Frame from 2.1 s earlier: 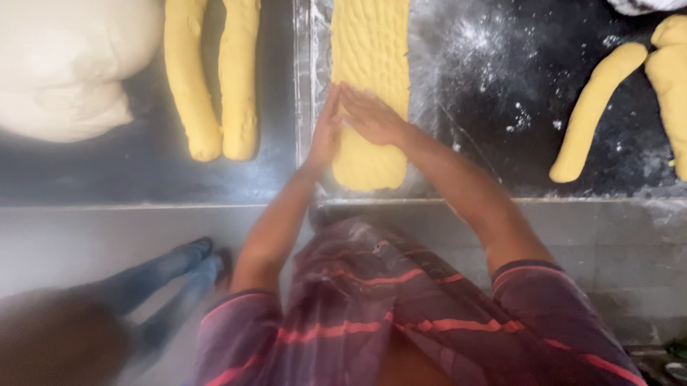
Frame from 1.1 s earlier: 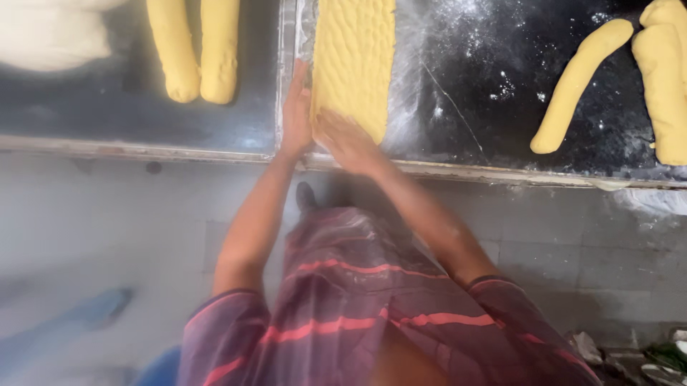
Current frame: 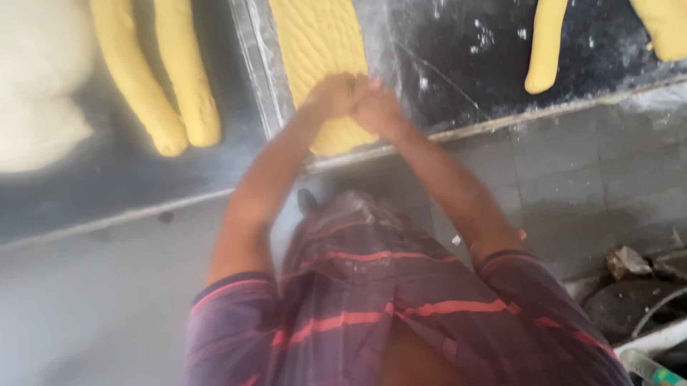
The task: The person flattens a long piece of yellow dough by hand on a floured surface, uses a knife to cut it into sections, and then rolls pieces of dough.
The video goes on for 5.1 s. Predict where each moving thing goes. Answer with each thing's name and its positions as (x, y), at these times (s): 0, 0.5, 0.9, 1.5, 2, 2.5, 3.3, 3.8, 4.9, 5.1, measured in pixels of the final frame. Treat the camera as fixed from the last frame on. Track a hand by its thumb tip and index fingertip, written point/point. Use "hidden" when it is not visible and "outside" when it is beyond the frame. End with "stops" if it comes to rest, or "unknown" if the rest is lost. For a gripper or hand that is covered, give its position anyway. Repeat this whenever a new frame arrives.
long flat sheet of yellow dough: (320, 48) (316, 33) (316, 28) (320, 20) (321, 22) (314, 1) outside outside outside outside
left hand: (372, 88)/(353, 88) (356, 67)/(341, 68) (348, 39)/(338, 39) outside/(333, 7) outside outside outside outside outside outside
right hand: (351, 103)/(358, 92) (339, 89)/(344, 62) (332, 57)/(338, 30) (325, 30)/outside (320, 3)/outside outside outside outside outside outside

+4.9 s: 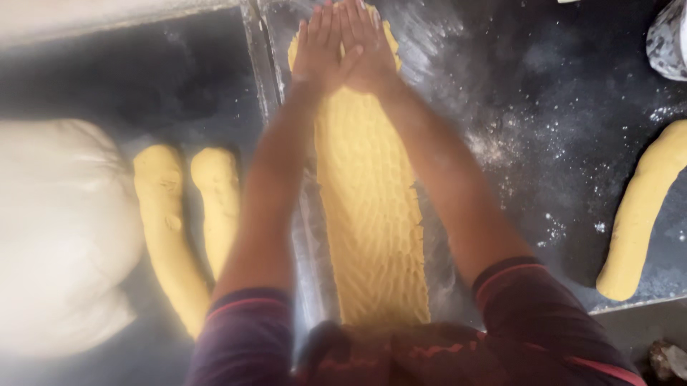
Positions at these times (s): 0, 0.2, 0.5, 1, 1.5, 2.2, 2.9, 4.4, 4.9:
long flat sheet of yellow dough: (363, 166) (363, 171) (364, 175) (368, 187) (371, 213) (374, 233) (381, 268) (400, 265) (393, 267)
left hand: (361, 43)/(338, 11) (363, 64)/(342, 24) (379, 97)/(354, 49) (383, 174)/(365, 126) (386, 256)/(369, 207) (395, 332)/(380, 276) (434, 373)/(422, 317) outside/(365, 375) outside/(361, 376)
right hand: (337, 43)/(341, 10) (340, 64)/(348, 20) (355, 96)/(363, 54) (366, 164)/(371, 124) (371, 243)/(380, 205) (377, 317)/(387, 276) (464, 341)/(461, 321) (349, 312)/(325, 284) (333, 320)/(303, 307)

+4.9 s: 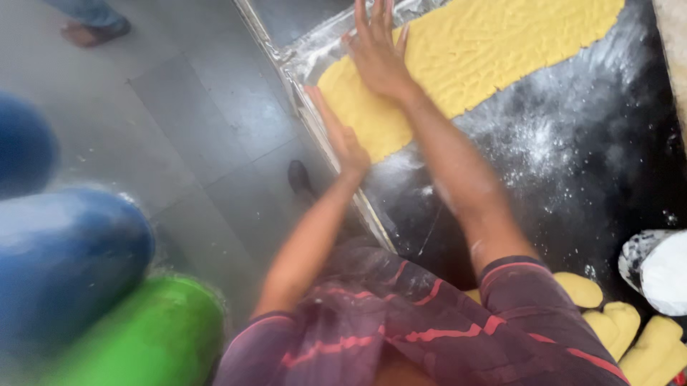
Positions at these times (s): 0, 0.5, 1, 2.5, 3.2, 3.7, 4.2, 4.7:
long flat sheet of yellow dough: (467, 59) (466, 44) (466, 49) (444, 71) (418, 87) (444, 69) (448, 55) (448, 44)
left hand: (345, 127)/(313, 88) (348, 157)/(335, 141) (357, 164)/(345, 149) (312, 128)/(310, 120) (368, 33)/(378, 14) (426, 20)/outside (395, 17)/(417, 1) outside
right hand: (337, 52)/(347, 5) (302, 44)/outside (323, 90)/(343, 41) (329, 73)/(346, 37) (384, 38)/(411, 21) (421, 69)/(457, 52) (458, 8)/(483, 8) outside

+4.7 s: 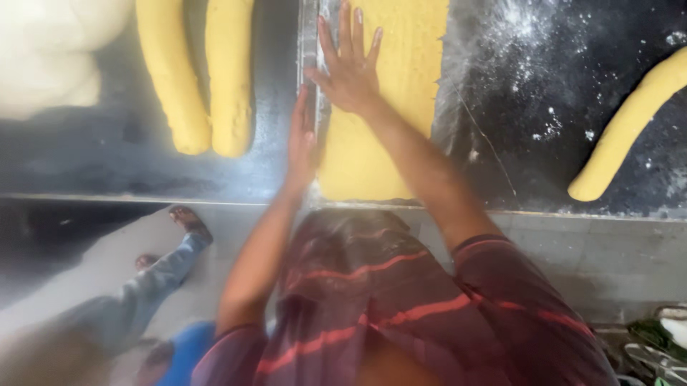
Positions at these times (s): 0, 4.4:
long flat sheet of yellow dough: (384, 80) (395, 21)
left hand: (311, 131)/(302, 88) (412, 37)/outside
right hand: (313, 59)/(333, 8) outside

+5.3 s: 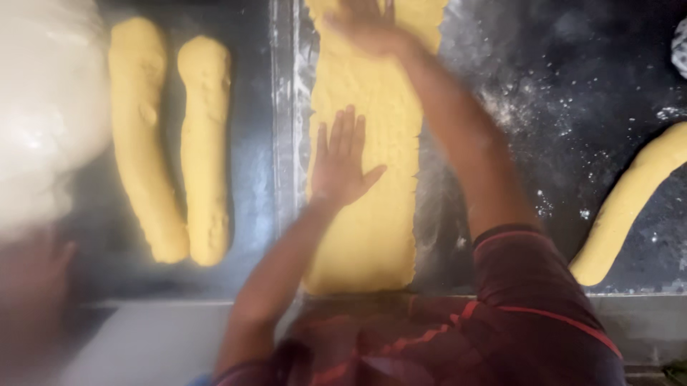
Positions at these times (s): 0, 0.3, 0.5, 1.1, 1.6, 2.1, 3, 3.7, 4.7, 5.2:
long flat sheet of yellow dough: (368, 127) (372, 130) (370, 131) (368, 141) (366, 159) (372, 163) (366, 154) (360, 152) (358, 157) (358, 157)
left hand: (383, 171)/(357, 121) (386, 174)/(359, 122) (392, 176)/(360, 121) (405, 229)/(379, 178) (387, 220)/(359, 178) (414, 125)/(394, 66) (425, 213)/(418, 165) (423, 231)/(421, 187) (442, 255)/(427, 219) (614, 245)/(619, 207)

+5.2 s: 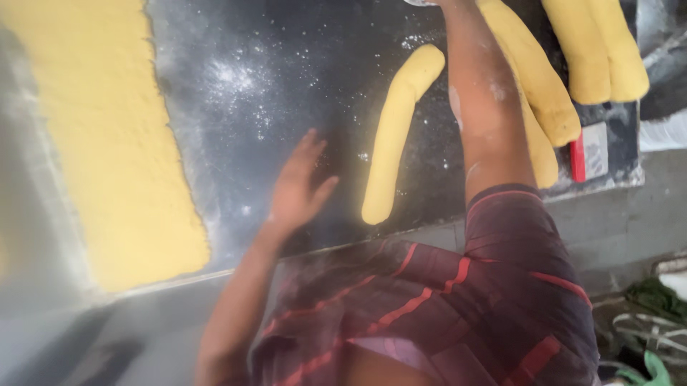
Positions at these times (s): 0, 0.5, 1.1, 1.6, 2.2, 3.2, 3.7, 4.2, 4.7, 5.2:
slender yellow dough log: (394, 129) (394, 129) (394, 129) (394, 129) (394, 129) (263, 109) (193, 116) (206, 111) (205, 140) (217, 143)
left hand: (332, 180)/(319, 143) (266, 186)/(250, 161) (148, 254)/(124, 234) (129, 287)/(108, 272) (213, 248)/(204, 227) (304, 207)/(265, 166) (227, 203)/(174, 173) (242, 200)/(197, 167) (235, 241)/(198, 214) (235, 249)/(157, 224)

